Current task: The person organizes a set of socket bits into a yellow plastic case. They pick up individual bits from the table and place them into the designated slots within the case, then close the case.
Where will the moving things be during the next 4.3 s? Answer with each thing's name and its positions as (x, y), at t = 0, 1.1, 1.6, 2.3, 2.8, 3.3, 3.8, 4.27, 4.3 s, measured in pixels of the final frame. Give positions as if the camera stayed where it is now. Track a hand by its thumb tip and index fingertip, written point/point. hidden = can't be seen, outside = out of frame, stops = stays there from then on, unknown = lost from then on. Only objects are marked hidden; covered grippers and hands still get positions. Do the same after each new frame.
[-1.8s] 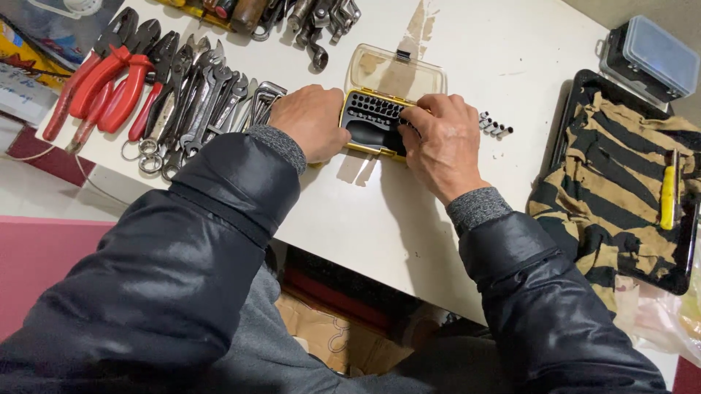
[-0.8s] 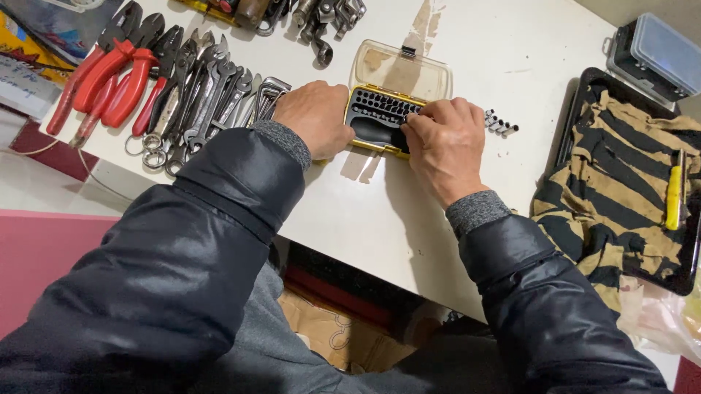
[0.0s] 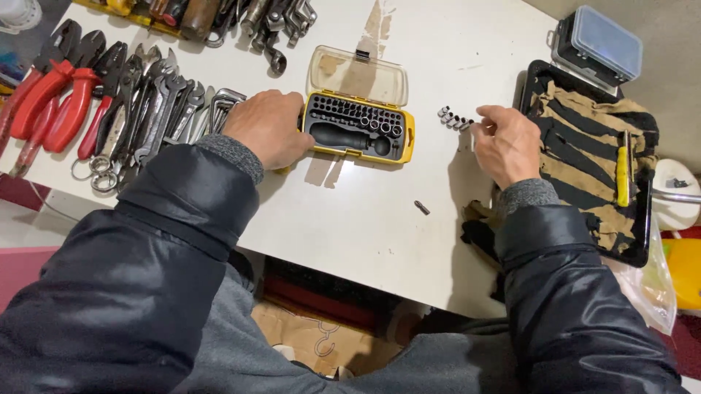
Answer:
chrome socket: (467, 125) (408, 102) (360, 121) (354, 120) hidden hidden hidden (355, 121) (355, 121)
right hand: (475, 127)/(480, 111) (414, 107)/(415, 98) (362, 126)/(361, 119) (354, 123)/(354, 118) (357, 120)/(357, 115) (356, 119)/(358, 119) (359, 118)/(358, 119) (408, 110)/(389, 99) (423, 105)/(403, 94)

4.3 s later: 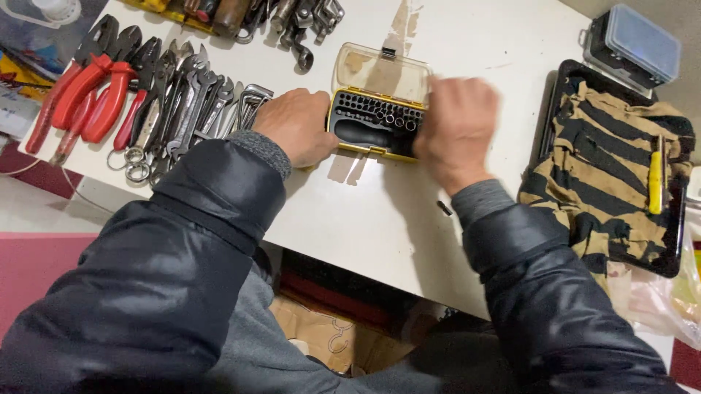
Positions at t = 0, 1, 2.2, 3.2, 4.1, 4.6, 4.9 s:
chrome socket: (483, 120) (481, 120) (369, 113) hidden hidden hidden hidden
left hand: (331, 137)/(320, 118) (321, 162)/(322, 100) (336, 139)/(319, 113) stops
right hand: (449, 100)/(429, 89) (488, 124)/(487, 113) (376, 116)/(374, 109) (380, 118)/(368, 115) (389, 127)/(368, 115) (385, 131)/(368, 117) (385, 133)/(367, 117)

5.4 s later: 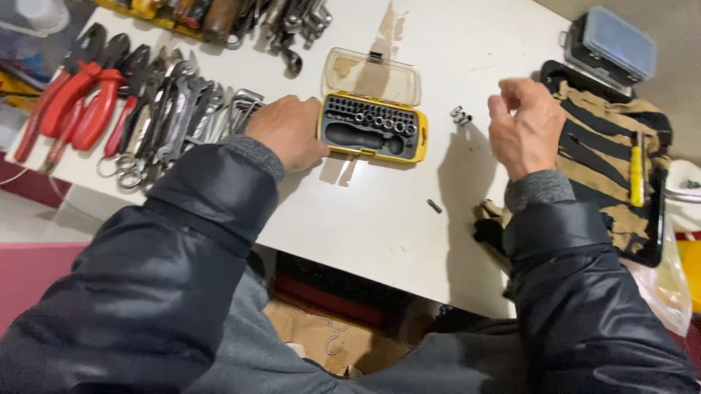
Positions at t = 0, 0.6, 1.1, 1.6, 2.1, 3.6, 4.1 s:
chrome socket: (464, 119) (464, 119) (468, 118) (464, 98) (353, 115) hidden (351, 115)
right hand: (492, 98)/(500, 89) (472, 125)/(474, 107) (472, 121)/(471, 113) (470, 98)/(473, 96) (360, 119)/(357, 113) (357, 126)/(347, 112) (477, 94)/(482, 83)

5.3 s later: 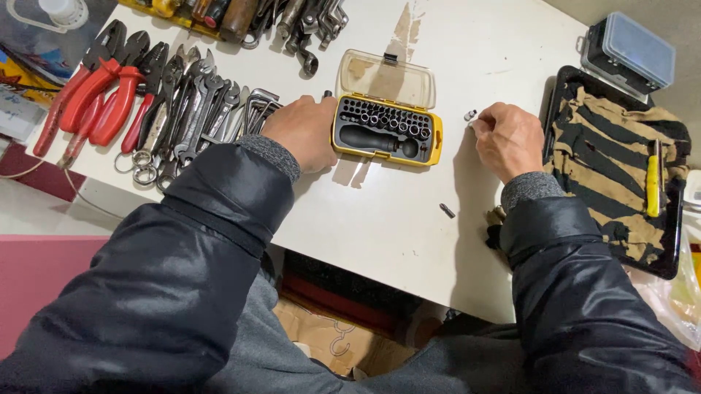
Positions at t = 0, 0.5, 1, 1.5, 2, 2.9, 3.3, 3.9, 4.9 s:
chrome socket: (475, 120) (480, 107) (359, 113) hidden hidden hidden (355, 117) stops
chrome socket: (470, 115) (470, 115) (470, 115) (470, 115) (470, 115) (470, 115) (470, 115) (470, 115) (363, 105)
left hand: (333, 159)/(330, 117) (332, 157)/(328, 121) (335, 150)/(328, 121) (336, 147)/(328, 126) (337, 148)/(330, 131) (332, 138)/(330, 129) (336, 147)/(329, 128) (342, 152)/(327, 125) (342, 151)/(329, 128)
right hand: (482, 123)/(480, 120) (483, 105)/(487, 105) (363, 114)/(361, 112) (360, 117)/(360, 114) (360, 114)/(359, 112) (355, 115)/(360, 115) (406, 99)/(407, 89) (480, 114)/(480, 103) (369, 106)/(368, 101)

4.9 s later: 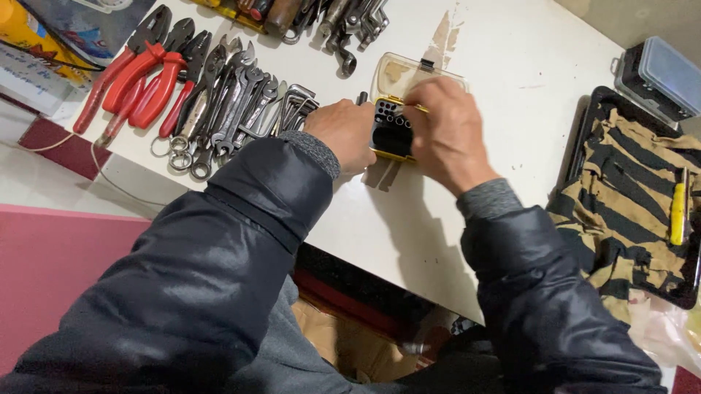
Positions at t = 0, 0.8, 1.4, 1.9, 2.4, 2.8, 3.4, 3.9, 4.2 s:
chrome socket: (401, 107) hidden hidden (381, 118) stops
small dark adapter bit: (473, 222) (473, 222) (473, 222) (473, 222) (469, 220) (475, 207) (473, 165) (458, 154) (458, 156)
left hand: (373, 152)/(362, 127) (361, 140)/(362, 134) (363, 142)/(363, 134) (374, 154)/(361, 126) stops
right hand: (406, 109)/(406, 104) (385, 112)/(384, 115) (400, 118)/(389, 122) (482, 146)/(488, 129) (470, 223)/(478, 211) (475, 217)/(480, 211) (469, 175)/(471, 162) (463, 163)/(463, 154) (464, 164)/(463, 154)

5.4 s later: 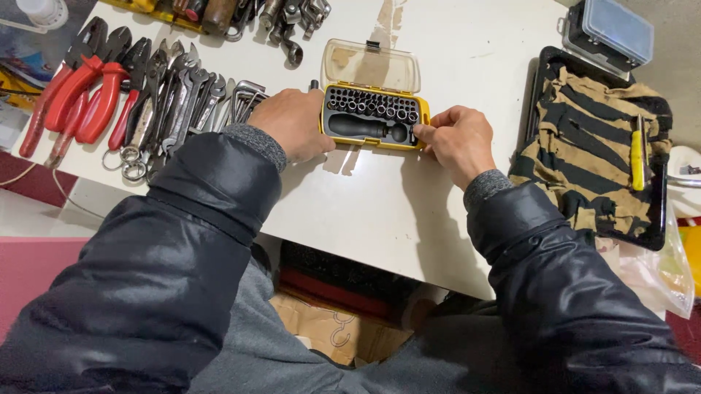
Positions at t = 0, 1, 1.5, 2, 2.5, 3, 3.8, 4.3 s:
yellow and black ratchet screwdriver handle: (313, 86) (314, 103) (295, 114) (334, 114) (364, 127) (363, 125) (357, 123) (356, 123)
left hand: (333, 143)/(314, 115) (327, 144)/(310, 97) (299, 148)/(288, 103) (320, 139)/(332, 97) (342, 137)/(360, 125) (343, 129)/(361, 124) (328, 115)/(338, 118) (331, 121)/(336, 121)
right hand: (415, 128)/(428, 129) (413, 137)/(429, 129) (420, 153)/(429, 146) (439, 159)/(449, 148) (446, 165)/(455, 152) stops

